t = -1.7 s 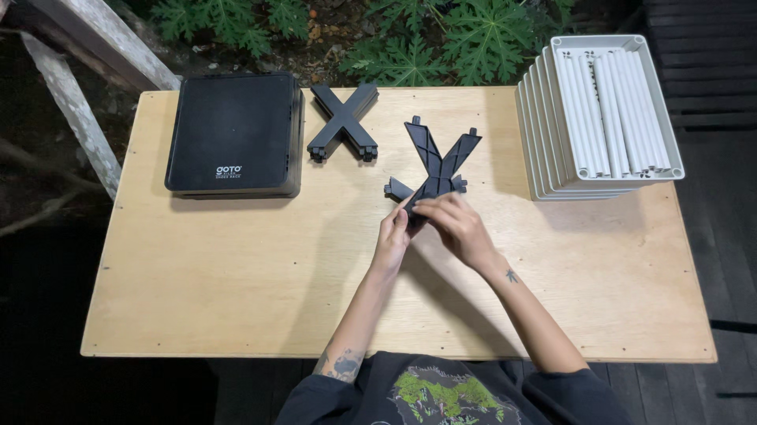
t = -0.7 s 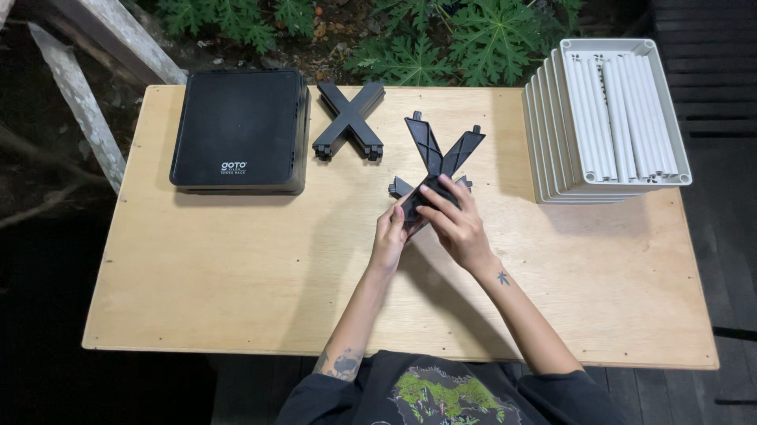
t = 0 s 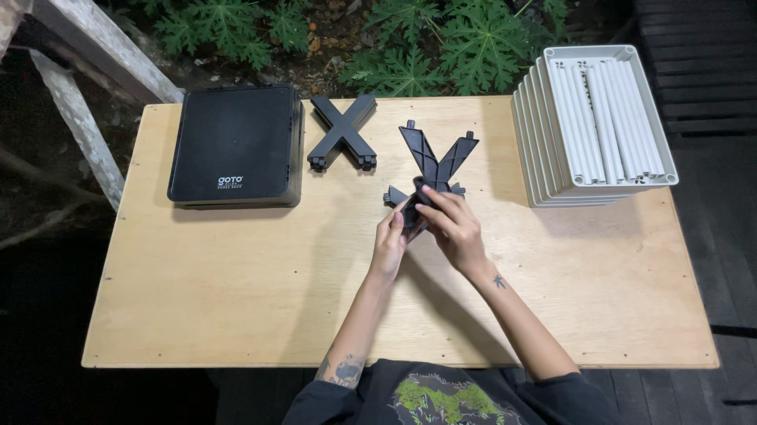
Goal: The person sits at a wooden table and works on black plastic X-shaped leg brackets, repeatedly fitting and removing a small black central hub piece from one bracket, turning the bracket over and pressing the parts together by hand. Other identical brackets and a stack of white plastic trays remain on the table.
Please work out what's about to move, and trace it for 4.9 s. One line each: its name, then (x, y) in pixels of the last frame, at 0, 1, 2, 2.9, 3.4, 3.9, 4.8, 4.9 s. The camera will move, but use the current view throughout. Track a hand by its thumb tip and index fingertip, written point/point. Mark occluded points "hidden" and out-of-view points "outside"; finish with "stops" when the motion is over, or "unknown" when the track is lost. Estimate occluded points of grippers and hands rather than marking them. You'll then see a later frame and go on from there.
black X-shaped plastic bracket: (434, 184) (440, 198) (434, 195) (410, 177) (429, 190) (431, 189) (439, 194) (441, 194)
small crumpled black cloth: (416, 209) (433, 177) (435, 201) (440, 219) (437, 181) (445, 173) (450, 180) (454, 177)
left hand: (396, 212)/(415, 198) (406, 218)/(418, 208) (402, 215)/(416, 207) (375, 203)/(389, 193) (393, 212)/(408, 202) (394, 211)/(408, 201) (403, 216)/(417, 204) (405, 214)/(418, 204)
right hand: (426, 219)/(421, 205) (441, 190)/(436, 169) (442, 210)/(439, 188) (444, 228)/(439, 210) (435, 195)/(439, 169) (459, 184)/(449, 166) (452, 191)/(436, 171) (455, 188)/(443, 167)

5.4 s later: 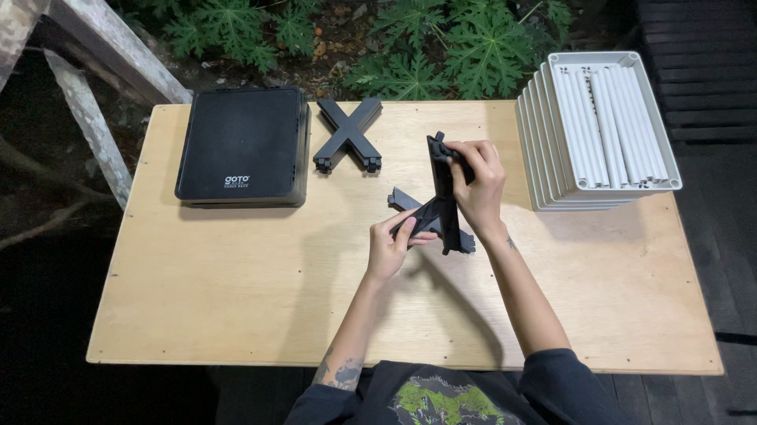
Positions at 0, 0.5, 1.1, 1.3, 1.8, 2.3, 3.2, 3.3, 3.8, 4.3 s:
black X-shaped plastic bracket: (445, 199) (414, 186) (393, 182) (393, 188) (422, 197) (420, 206) (350, 127) stops
small crumpled black cloth: (454, 159) (432, 217) (489, 222) (509, 228) (524, 236) stops
left hand: (413, 216)/(424, 207) (380, 207)/(392, 199) (371, 209)/(376, 193) (376, 215)/(377, 194) (408, 238)/(411, 219) (391, 237)/(377, 205) (348, 150)/(336, 132) (348, 151)/(337, 134) (355, 151)/(331, 125) (417, 229)/(408, 215)
right hand: (453, 159)/(450, 143) (435, 227)/(426, 211) (490, 229)/(486, 215) (508, 226)/(508, 213) (482, 215)/(475, 202) (460, 194)/(455, 187) (364, 164)/(368, 137) (364, 163)/(368, 136) (365, 160)/(373, 135) (448, 235)/(453, 219)

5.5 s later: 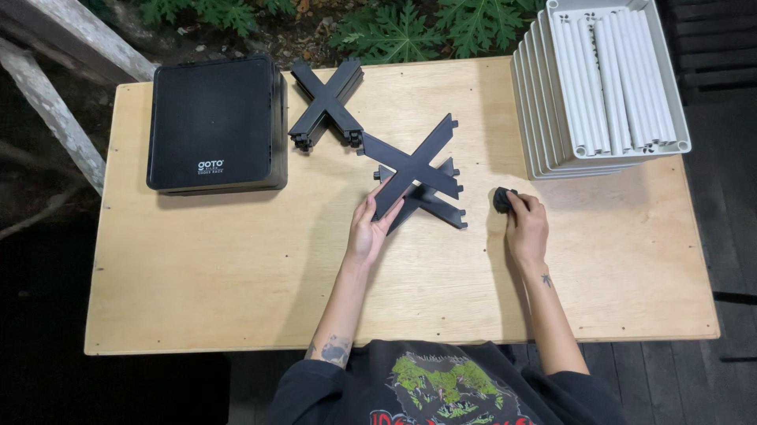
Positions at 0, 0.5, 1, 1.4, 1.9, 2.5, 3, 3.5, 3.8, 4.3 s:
black X-shaped plastic bracket: (413, 168) (428, 159) (429, 169) (425, 170) (424, 171) (426, 175) (426, 166) (421, 169) (417, 167) (411, 164)
small crumpled black cloth: (505, 201) (400, 194) (443, 152) (417, 177) (421, 167) (392, 152) (415, 178) (441, 137) (427, 151) (415, 170)
left hand: (370, 192)/(390, 180) (378, 188)/(404, 176) (383, 191)/(414, 178) (377, 191)/(406, 179) (376, 192)/(405, 180) (384, 192)/(404, 186) (381, 192)/(405, 179) (375, 198)/(400, 181) (374, 196)/(400, 179) (370, 191)/(391, 175)
right hand: (509, 208)/(508, 189) (403, 222)/(400, 196) (446, 171)/(441, 150) (434, 193)/(419, 181) (437, 192)/(422, 170) (402, 176)/(391, 151) (427, 200)/(418, 175) (453, 162)/(441, 131) (444, 171)/(432, 146) (429, 193)/(417, 169)

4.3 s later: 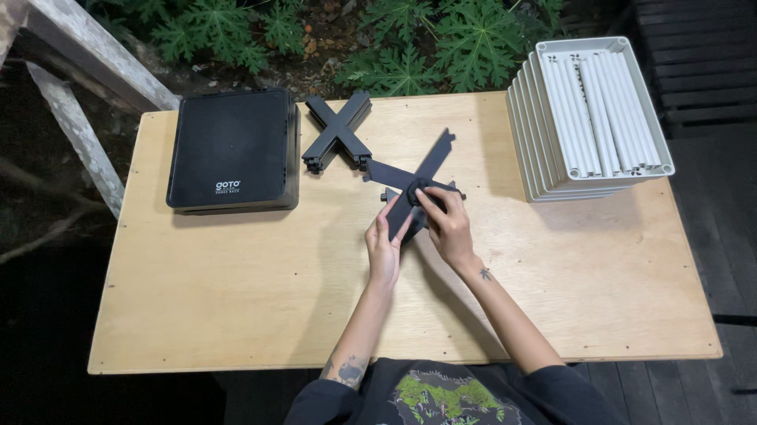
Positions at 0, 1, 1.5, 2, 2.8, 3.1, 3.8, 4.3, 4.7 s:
black X-shaped plastic bracket: (416, 185) (417, 178) (426, 188) (441, 202) (417, 192) (435, 196) (424, 184) (435, 192) (426, 186)
small crumpled black cloth: (420, 192) (427, 161) (444, 161) (485, 167) (458, 200) (460, 177) (410, 224) (457, 166) (417, 211)
left hand: (377, 212)/(396, 198) (379, 212)/(396, 195) (385, 216)/(405, 200) (419, 240)/(420, 208) (397, 216)/(403, 205) (416, 226)/(422, 211) (396, 212)/(407, 196) (407, 221)/(418, 204) (400, 215)/(409, 198)
right hand: (433, 215)/(422, 191) (427, 176)/(425, 159) (448, 179)/(438, 157) (494, 154)/(490, 134) (446, 198)/(444, 183) (440, 191)/(457, 164) (427, 234)/(411, 216) (469, 180)/(468, 150) (433, 223)/(421, 204)

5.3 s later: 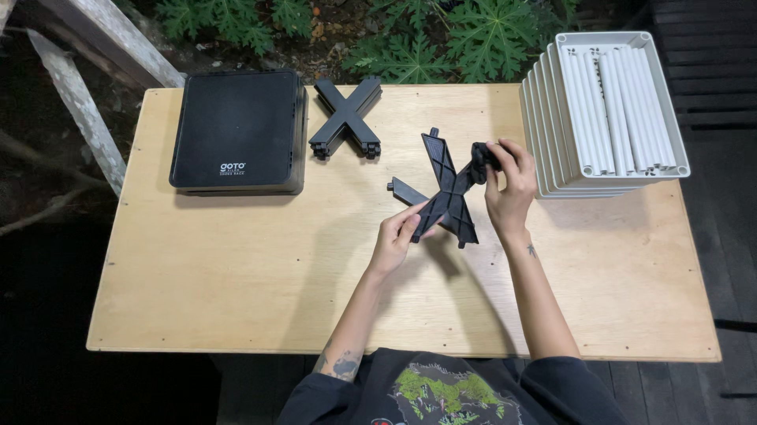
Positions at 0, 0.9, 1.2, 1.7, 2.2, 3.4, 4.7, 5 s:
black X-shaped plastic bracket: (451, 192) (452, 206) (444, 201) (441, 189) (443, 181) (439, 176) (426, 180) (443, 192)
small crumpled black cloth: (483, 161) (460, 158) (438, 173) (442, 210) (448, 183) (450, 183) (432, 196) (486, 151)
left hand: (418, 212)/(432, 200) (429, 228)/(436, 210) (419, 220)/(425, 206) (415, 212)/(421, 199) (419, 209)/(426, 191) (406, 209)/(423, 185) (412, 210)/(411, 188) (418, 220)/(421, 199)
right hand: (488, 166)/(489, 143) (458, 173)/(452, 147) (443, 192)/(432, 170) (455, 228)/(441, 210) (457, 199)/(453, 183) (450, 193)/(445, 174) (436, 205)/(431, 186) (483, 152)/(487, 135)

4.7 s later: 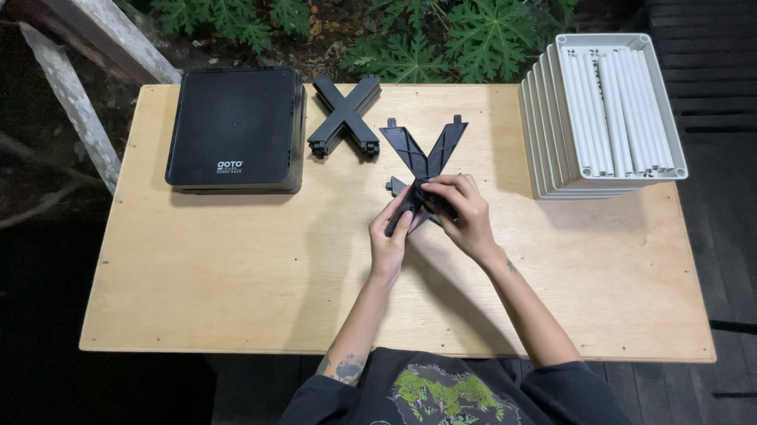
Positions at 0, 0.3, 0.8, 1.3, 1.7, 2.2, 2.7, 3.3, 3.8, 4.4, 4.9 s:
black X-shaped plastic bracket: (425, 179) (442, 192) (416, 184) (421, 184) (425, 183) (408, 169) (407, 171) (409, 178) (402, 172) (420, 170) (424, 172)
small crumpled black cloth: (431, 196) (485, 151) (432, 208) (436, 201) (436, 198) (438, 207) (432, 217) (442, 221) (462, 200) (469, 201) (461, 210)
left hand: (411, 210)/(409, 188) (416, 220)/(419, 199) (391, 209)/(396, 191) (399, 209)/(404, 190) (405, 212)/(407, 191) (384, 201)/(388, 182) (382, 200)/(386, 183) (385, 205)/(390, 188) (380, 203)/(385, 184) (371, 201)/(412, 210) (392, 207)/(422, 211)
right hand: (435, 205)/(430, 186) (482, 153)/(486, 136) (440, 222)/(427, 205) (439, 216)/(431, 198) (445, 217)/(431, 198) (441, 219)/(433, 203) (434, 229)/(426, 214) (438, 229)/(434, 215) (455, 203)/(459, 189) (459, 207)/(467, 194) (450, 214)/(458, 198)

